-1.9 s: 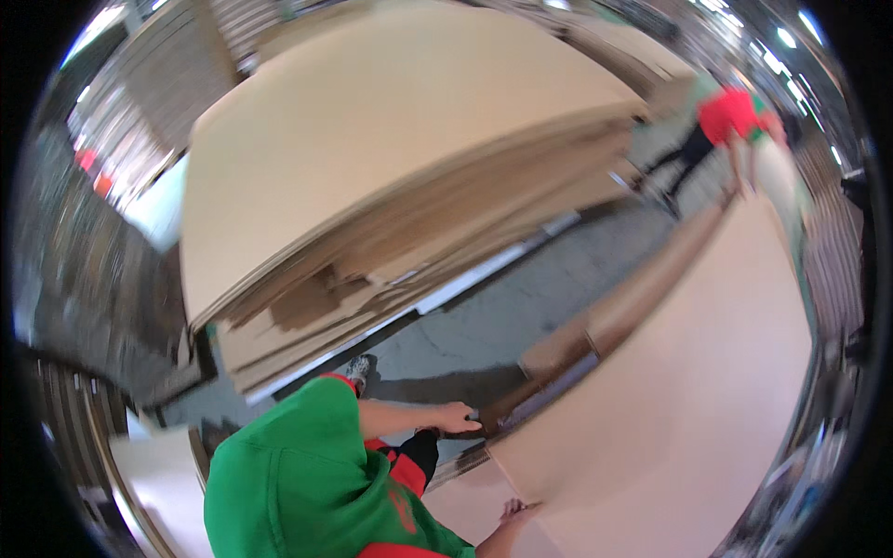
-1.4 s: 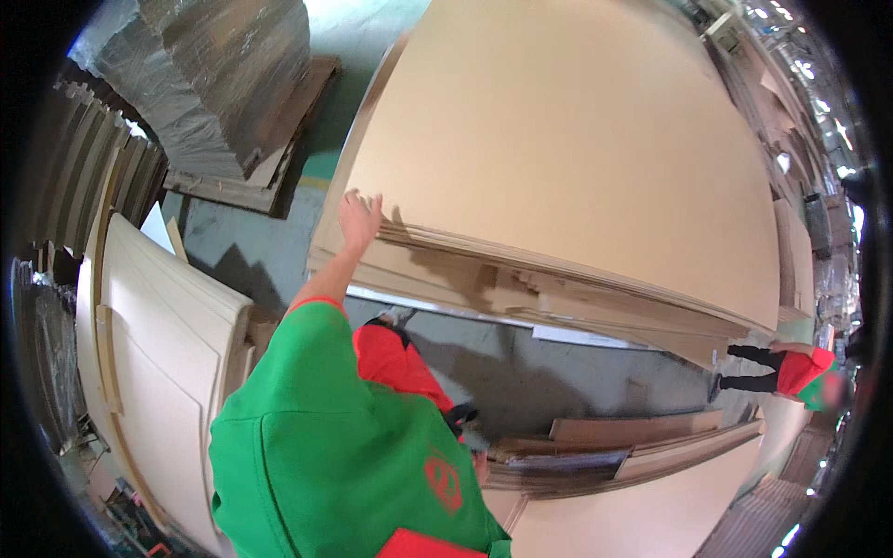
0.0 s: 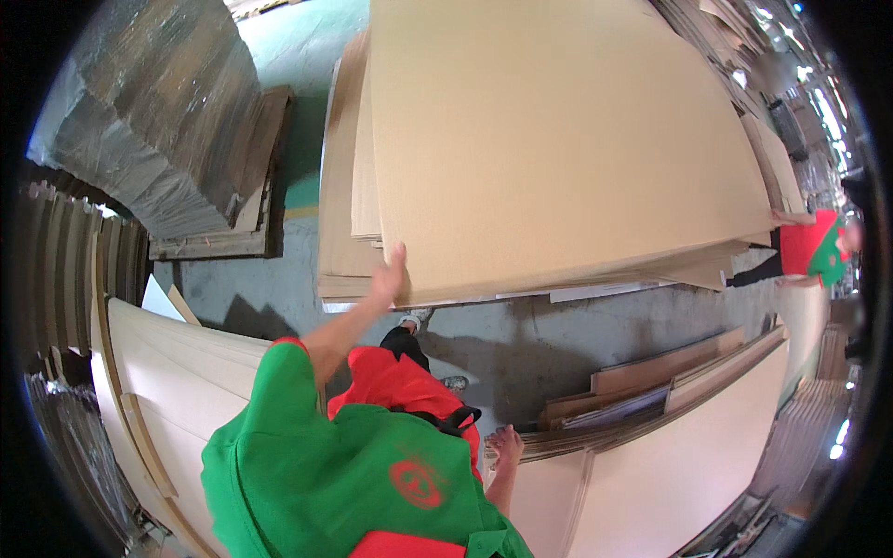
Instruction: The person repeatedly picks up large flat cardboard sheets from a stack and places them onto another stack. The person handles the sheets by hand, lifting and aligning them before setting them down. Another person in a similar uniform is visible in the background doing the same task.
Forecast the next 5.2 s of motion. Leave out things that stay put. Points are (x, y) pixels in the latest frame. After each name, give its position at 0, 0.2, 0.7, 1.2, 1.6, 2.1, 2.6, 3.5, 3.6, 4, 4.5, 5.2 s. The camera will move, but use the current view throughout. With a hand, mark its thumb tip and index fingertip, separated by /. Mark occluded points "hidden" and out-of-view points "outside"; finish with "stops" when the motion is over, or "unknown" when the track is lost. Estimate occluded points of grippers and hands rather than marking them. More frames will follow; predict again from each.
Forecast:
large brown cardboard sheet bundle: (558, 146) (578, 179) (592, 166) (625, 206) (645, 264) (641, 243) (681, 275) (829, 342) (818, 450) (711, 540) (659, 495) (672, 496)
left hand: (402, 251)/(394, 272) (458, 342)/(451, 357) (419, 271)/(418, 284) (435, 242)/(435, 247) (444, 287)/(451, 292) (451, 210)/(449, 217) (470, 174)/(465, 170) unknown
right hand: (511, 425)/(503, 426) (531, 423)/(512, 417) (535, 377)/(533, 388) (511, 373)/(505, 385) (541, 465)/(535, 466) (549, 505)/(528, 507) (540, 506)/(522, 505) (566, 422)/(560, 403) (577, 438)/(572, 421) (600, 443)/(597, 429) (547, 416)/(545, 406) (592, 461)/(564, 461)

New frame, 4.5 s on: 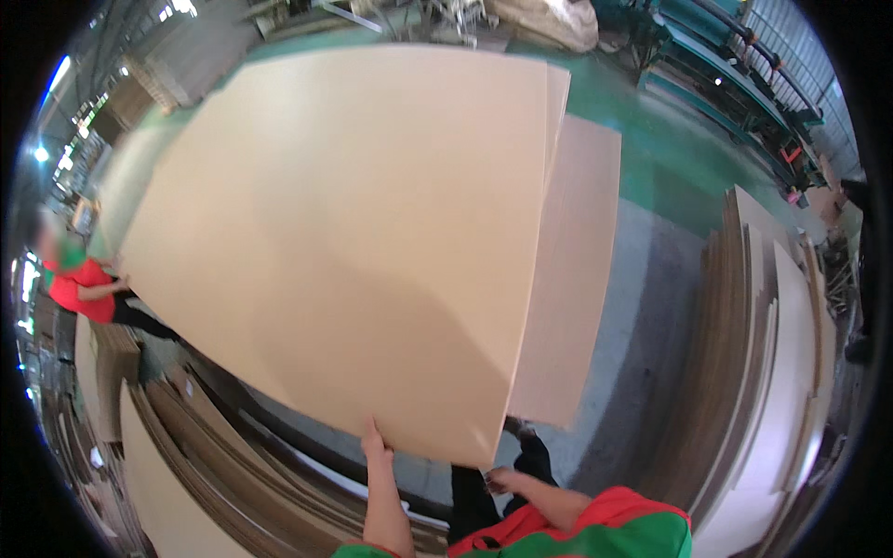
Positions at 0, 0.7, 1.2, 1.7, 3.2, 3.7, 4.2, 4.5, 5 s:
large brown cardboard sheet bundle: (356, 223) (340, 220) (341, 214) (308, 231) (320, 183) stops
large brown cardboard sheet bundle: (160, 502) (160, 502) (160, 502) (160, 502) outside outside outside outside outside
left hand: (364, 414)/(375, 417) (332, 410)/(338, 408) (355, 390)/(356, 385) (361, 382)/(354, 387) outside outside outside outside outside
right hand: (480, 471)/(477, 479) (453, 409)/(485, 413) (484, 387)/(496, 395) (475, 371)/(477, 373) (536, 530)/(540, 519) (530, 543)/(532, 532) outside outside (582, 436)/(581, 419)

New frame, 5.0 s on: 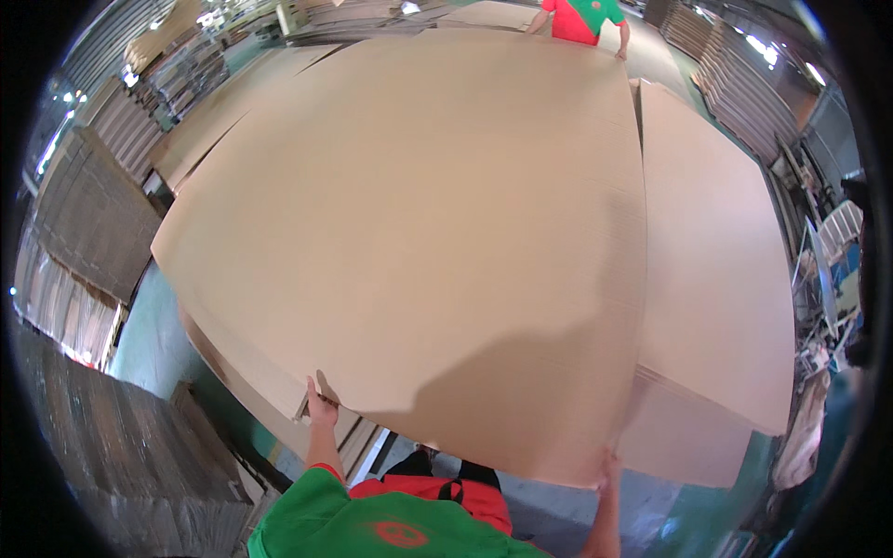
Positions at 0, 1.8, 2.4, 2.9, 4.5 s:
large brown cardboard sheet bundle: (433, 230) (738, 92) (758, 263) (731, 263) (706, 253)
left hand: (306, 378)/(323, 376) (833, 399)/(830, 326) (613, 288)/(609, 302) (594, 299)/(584, 298) (486, 380)/(462, 383)
right hand: (602, 449)/(601, 452) (598, 375)/(573, 371) (625, 351)/(605, 338) (629, 367)/(613, 377) (622, 406)/(608, 420)

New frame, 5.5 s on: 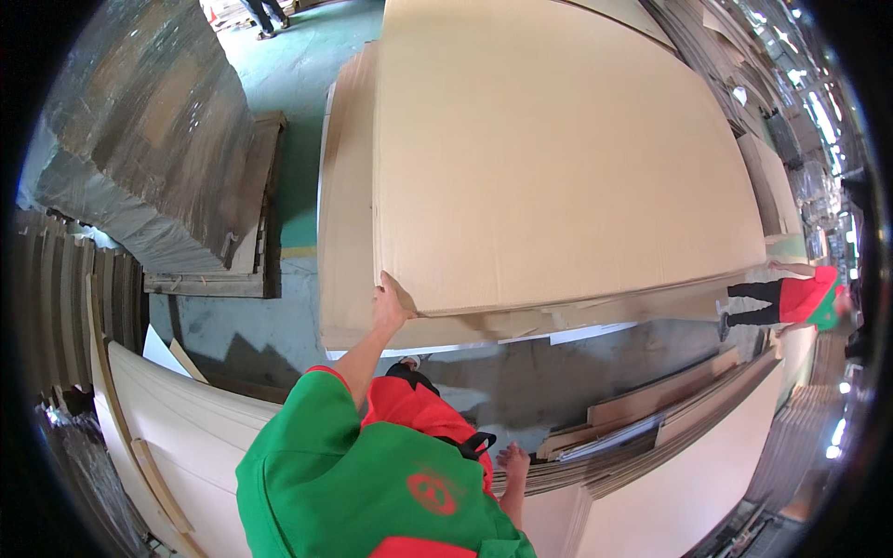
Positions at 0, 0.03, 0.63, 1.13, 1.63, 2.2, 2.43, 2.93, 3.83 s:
large brown cardboard sheet bundle: (558, 167) (555, 166) (557, 182) (552, 201) (592, 208) (648, 289) (640, 315) (613, 337) (635, 324)
left hand: (414, 319)/(379, 273) (415, 320)/(380, 273) (399, 264)/(381, 283) (394, 260)/(380, 274) (430, 312)/(421, 314) (491, 419)/(482, 412) (473, 429)/(465, 423) (404, 376)/(385, 373) (422, 271)/(419, 261)
right hand: (515, 442)/(508, 446) (513, 443)/(506, 447) (513, 446)/(506, 450) (495, 463)/(489, 466) (504, 464)/(494, 464) (521, 438)/(510, 430) (502, 449)/(495, 440) (510, 517)/(497, 513) (505, 520)/(484, 517)

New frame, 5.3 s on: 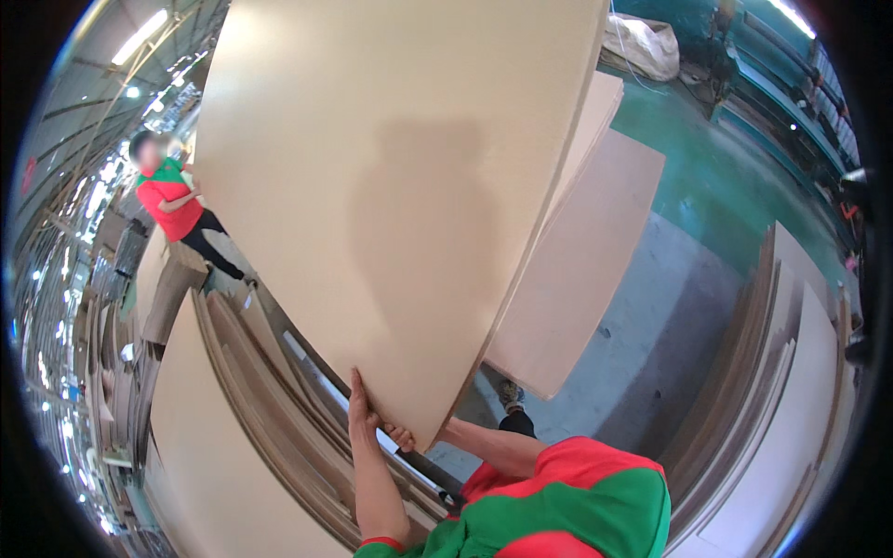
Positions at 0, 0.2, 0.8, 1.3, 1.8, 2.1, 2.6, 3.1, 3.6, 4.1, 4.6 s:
large brown cardboard sheet bundle: (391, 167) (422, 180) (410, 180) (310, 191) (270, 217) (288, 214) (329, 207) (316, 262) stops
large brown cardboard sheet bundle: (209, 453) (209, 453) (209, 453) (209, 453) (209, 453) (209, 453) (209, 453) (209, 453) outside (316, 546) (281, 530)
left hand: (352, 370)/(377, 364) (382, 341)/(394, 349) (380, 340)/(381, 342) (386, 330)/(390, 331) (414, 309)/(401, 327) (411, 309)/(398, 327) (419, 432)/(411, 435) outside outside outside outside
right hand: (400, 388)/(391, 406) (419, 370)/(413, 385) (482, 336)/(490, 344) (463, 327)/(469, 336) (489, 305)/(490, 315) (477, 305)/(476, 314) (468, 295)/(463, 305) (435, 398)/(456, 393) (425, 497)/(440, 481) (437, 504)/(448, 493) (469, 470)/(481, 466)

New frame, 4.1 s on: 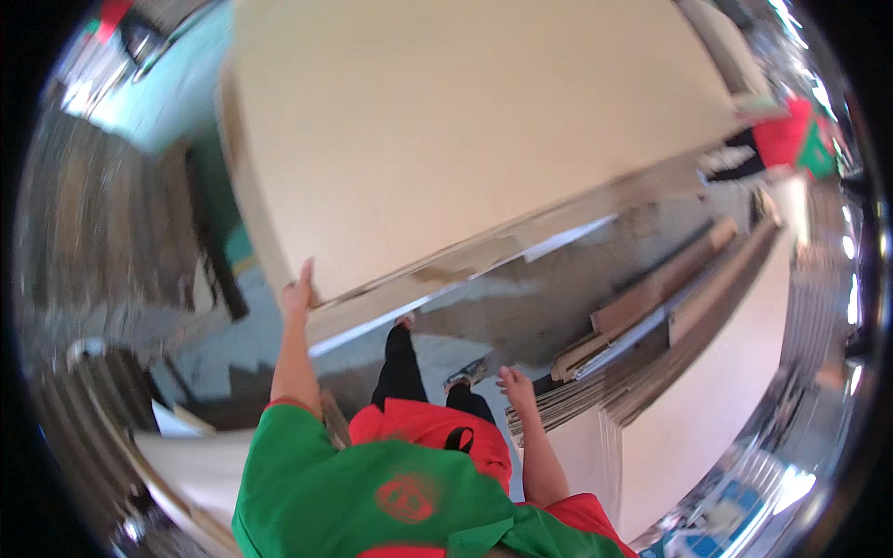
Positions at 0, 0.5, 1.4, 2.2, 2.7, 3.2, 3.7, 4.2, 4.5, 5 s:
large brown cardboard sheet bundle: (467, 119) (537, 111) (550, 145) (547, 178) (552, 205) (604, 202) (693, 223) (824, 415) (742, 444) (684, 438)
left hand: (307, 264)/(301, 281) (359, 303)/(360, 307) (413, 311)/(410, 313) (360, 323)/(367, 312) (338, 253)/(341, 260) (374, 190)/(371, 188) (478, 242)/(426, 154) unknown
right hand: (504, 369)/(502, 371) (513, 397)/(503, 397) (497, 384)/(492, 383) (454, 410)/(446, 406) (510, 435)/(496, 429) (533, 433)/(509, 426) (532, 396)/(507, 383) (597, 395)/(589, 370) (634, 425)/(628, 401) (557, 439)/(549, 431)

